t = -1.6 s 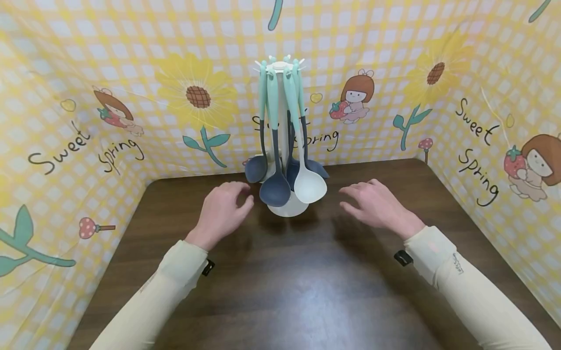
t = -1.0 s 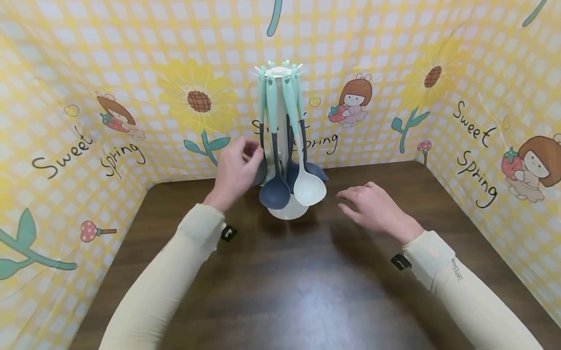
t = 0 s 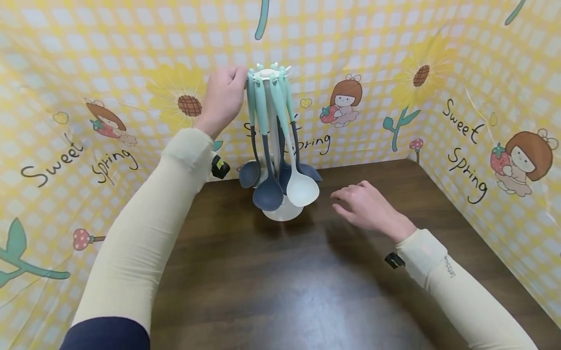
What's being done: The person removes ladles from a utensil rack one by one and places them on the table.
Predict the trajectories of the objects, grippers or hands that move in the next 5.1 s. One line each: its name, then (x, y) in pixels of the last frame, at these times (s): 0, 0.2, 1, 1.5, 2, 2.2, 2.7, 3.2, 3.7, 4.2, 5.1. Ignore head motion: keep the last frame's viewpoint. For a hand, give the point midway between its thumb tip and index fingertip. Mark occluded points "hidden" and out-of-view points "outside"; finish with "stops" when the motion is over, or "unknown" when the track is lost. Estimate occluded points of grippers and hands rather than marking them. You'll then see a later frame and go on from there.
white ladle with mint handle: (290, 144) (290, 144) (290, 144) (290, 144) (290, 144) (290, 144) (290, 145) (293, 142) (322, 139) (355, 149) (370, 180)
right hand: (323, 202) (321, 201) (301, 166) (291, 152) (280, 140) (278, 142) (278, 142) (285, 141) (313, 140) (346, 152) (362, 186)

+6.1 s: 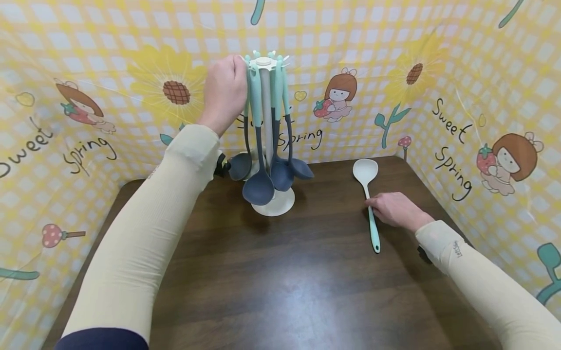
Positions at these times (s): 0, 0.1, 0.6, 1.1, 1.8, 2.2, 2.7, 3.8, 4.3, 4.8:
white ladle with mint handle: (368, 201) (369, 202) (375, 199) (380, 198) (380, 198) (380, 198) (380, 197) (391, 193) stops
right hand: (359, 207) (358, 209) (363, 204) (368, 202) (367, 202) (361, 191) (368, 198) (380, 195) (382, 194) (377, 190)

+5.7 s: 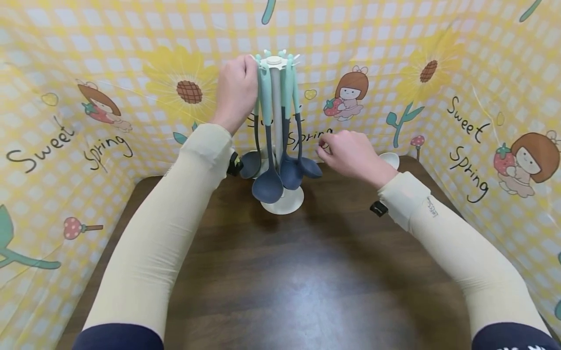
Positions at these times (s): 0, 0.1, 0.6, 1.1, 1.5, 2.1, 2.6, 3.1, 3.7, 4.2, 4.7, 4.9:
dark ladle with mint handle: (286, 130) (286, 130) (285, 130) (287, 130) (290, 131) (315, 135) (349, 153) (364, 161) (370, 170) (368, 188) (371, 199) (371, 199)
right hand: (309, 148) (301, 144) (279, 134) (280, 129) (283, 132) (306, 140) (336, 155) (352, 162) (357, 172) (361, 190) (363, 204) (365, 206)

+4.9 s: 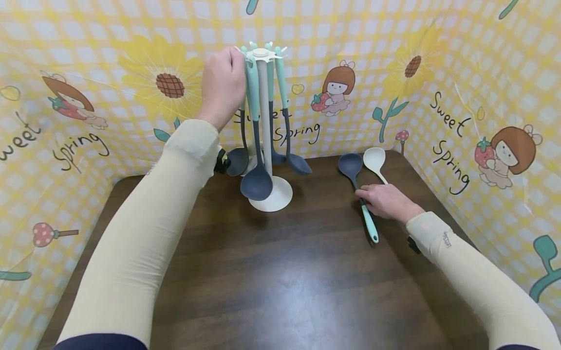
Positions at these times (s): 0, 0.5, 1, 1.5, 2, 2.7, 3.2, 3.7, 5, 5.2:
dark ladle with mint handle: (288, 122) (288, 122) (288, 122) (288, 122) (288, 122) (288, 122) (288, 122) (288, 122) (292, 119) (299, 119)
right hand: (353, 201) (351, 201) (348, 198) (352, 196) (353, 195) (348, 185) (318, 176) (284, 145) (281, 128) (286, 128)

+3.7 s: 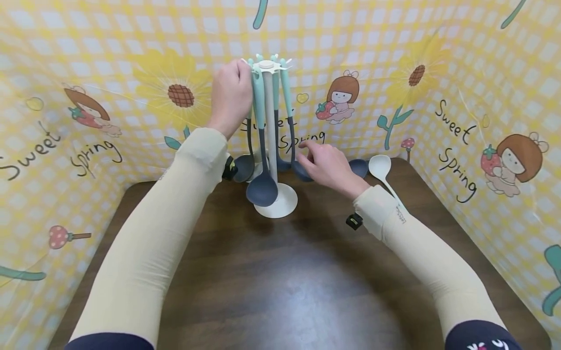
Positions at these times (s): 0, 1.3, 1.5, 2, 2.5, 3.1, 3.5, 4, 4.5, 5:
dark ladle with mint handle: (292, 130) (297, 127) (303, 126) (321, 138) (333, 160) (334, 173) (331, 184) (332, 201) (334, 206) (336, 205)
right hand: (288, 152) (286, 135) (291, 135) (306, 145) (319, 165) (322, 176) (320, 188) (323, 202) (326, 205) (322, 207)

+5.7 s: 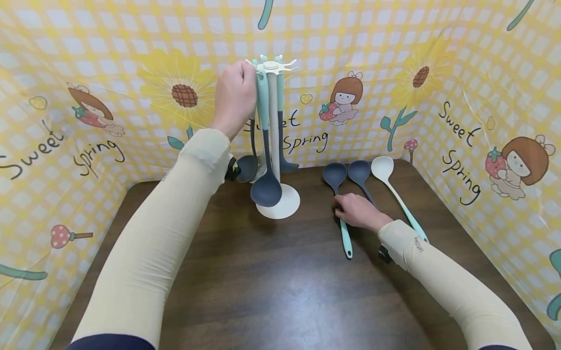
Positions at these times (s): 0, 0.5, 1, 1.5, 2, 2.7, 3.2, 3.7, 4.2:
right hand: (325, 209) (327, 207) (330, 206) (331, 206) (315, 191) (285, 154) (272, 142) (273, 142) (278, 138)

